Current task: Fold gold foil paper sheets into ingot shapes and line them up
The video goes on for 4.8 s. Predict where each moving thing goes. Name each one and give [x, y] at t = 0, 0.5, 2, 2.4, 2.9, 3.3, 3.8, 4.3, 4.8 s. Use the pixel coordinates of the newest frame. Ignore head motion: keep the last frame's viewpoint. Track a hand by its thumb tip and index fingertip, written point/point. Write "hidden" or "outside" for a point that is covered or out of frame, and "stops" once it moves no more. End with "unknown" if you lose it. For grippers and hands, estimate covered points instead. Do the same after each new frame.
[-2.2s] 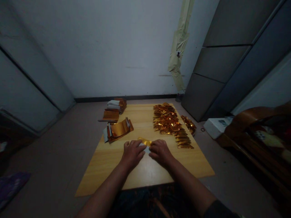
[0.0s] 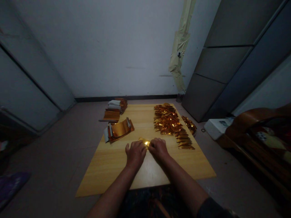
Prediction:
left hand: [145, 149]/[146, 146] [144, 149]/[145, 146] [144, 150]/[145, 147] [144, 151]/[145, 147] [143, 150]/[145, 149] [142, 149]/[144, 148] [141, 150]/[145, 147] [140, 152]/[145, 149] [139, 153]/[145, 149]

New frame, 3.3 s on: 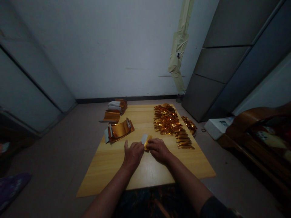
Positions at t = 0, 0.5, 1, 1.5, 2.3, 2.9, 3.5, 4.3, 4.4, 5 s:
left hand: [142, 149]/[144, 149] [141, 150]/[145, 147] [140, 152]/[145, 149] [139, 153]/[145, 150] [137, 156]/[146, 151] [139, 155]/[146, 152] [140, 147]/[142, 146] stops
right hand: [150, 150]/[146, 149] [147, 150]/[146, 149] [147, 146]/[147, 147] [148, 144]/[147, 145] [147, 145]/[147, 145] [149, 146]/[148, 146] [148, 149]/[148, 150] [152, 148]/[151, 148] [152, 148]/[151, 148] [149, 148]/[148, 146]

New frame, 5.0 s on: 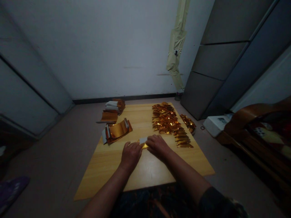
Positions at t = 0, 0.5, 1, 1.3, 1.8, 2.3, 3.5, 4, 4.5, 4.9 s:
left hand: [140, 149]/[142, 147] [141, 149]/[144, 146] [141, 153]/[145, 147] [143, 154]/[146, 148] [143, 155]/[146, 147] [146, 155]/[147, 146] [139, 150]/[143, 146] [136, 150]/[137, 150] stops
right hand: [148, 148]/[147, 146] [148, 146]/[148, 147] [151, 144]/[150, 146] [151, 143]/[149, 145] [150, 142]/[149, 144] [150, 142]/[149, 143] [148, 146]/[146, 146] [147, 153]/[144, 152] [145, 149]/[144, 151] [146, 149]/[141, 150]

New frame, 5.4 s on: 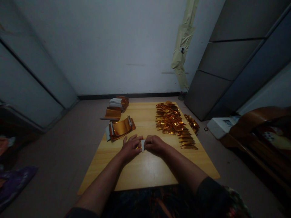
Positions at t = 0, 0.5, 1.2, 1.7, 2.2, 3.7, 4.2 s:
left hand: [140, 150]/[140, 149] [141, 150]/[143, 146] [142, 150]/[144, 141] [141, 149]/[140, 149] [142, 149]/[140, 150] [139, 146]/[144, 139] [142, 145]/[144, 140]
right hand: [145, 148]/[144, 149] [143, 147]/[141, 147] [142, 147]/[140, 147] [148, 144]/[146, 142] [148, 144]/[146, 141] [148, 150]/[149, 150] [148, 150]/[148, 147]

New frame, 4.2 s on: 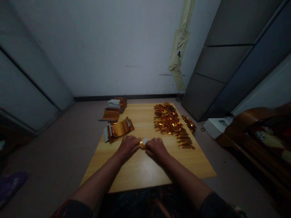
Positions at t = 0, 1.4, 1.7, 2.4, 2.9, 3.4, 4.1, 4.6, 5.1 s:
left hand: [140, 146]/[142, 141] [140, 143]/[142, 141] [140, 143]/[142, 141] [139, 143]/[142, 143] [139, 143]/[141, 143] [139, 139]/[142, 139] [141, 138]/[142, 139] [142, 137]/[142, 139] [144, 137]/[142, 139]
right hand: [146, 151]/[147, 148] [148, 149]/[147, 148] [147, 148]/[146, 148] [150, 147]/[147, 147] [149, 146]/[148, 148] [150, 143]/[149, 144] [151, 142]/[150, 142] stops

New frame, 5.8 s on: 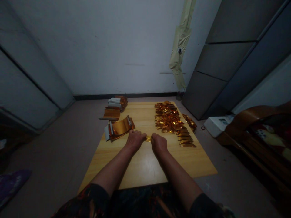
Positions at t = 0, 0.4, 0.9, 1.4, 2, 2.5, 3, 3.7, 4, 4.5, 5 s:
left hand: [146, 138]/[145, 138] [144, 137]/[144, 138] [144, 137]/[144, 138] [146, 139]/[149, 137] [146, 140]/[149, 134] [146, 138]/[149, 134] [145, 138]/[149, 136] unknown

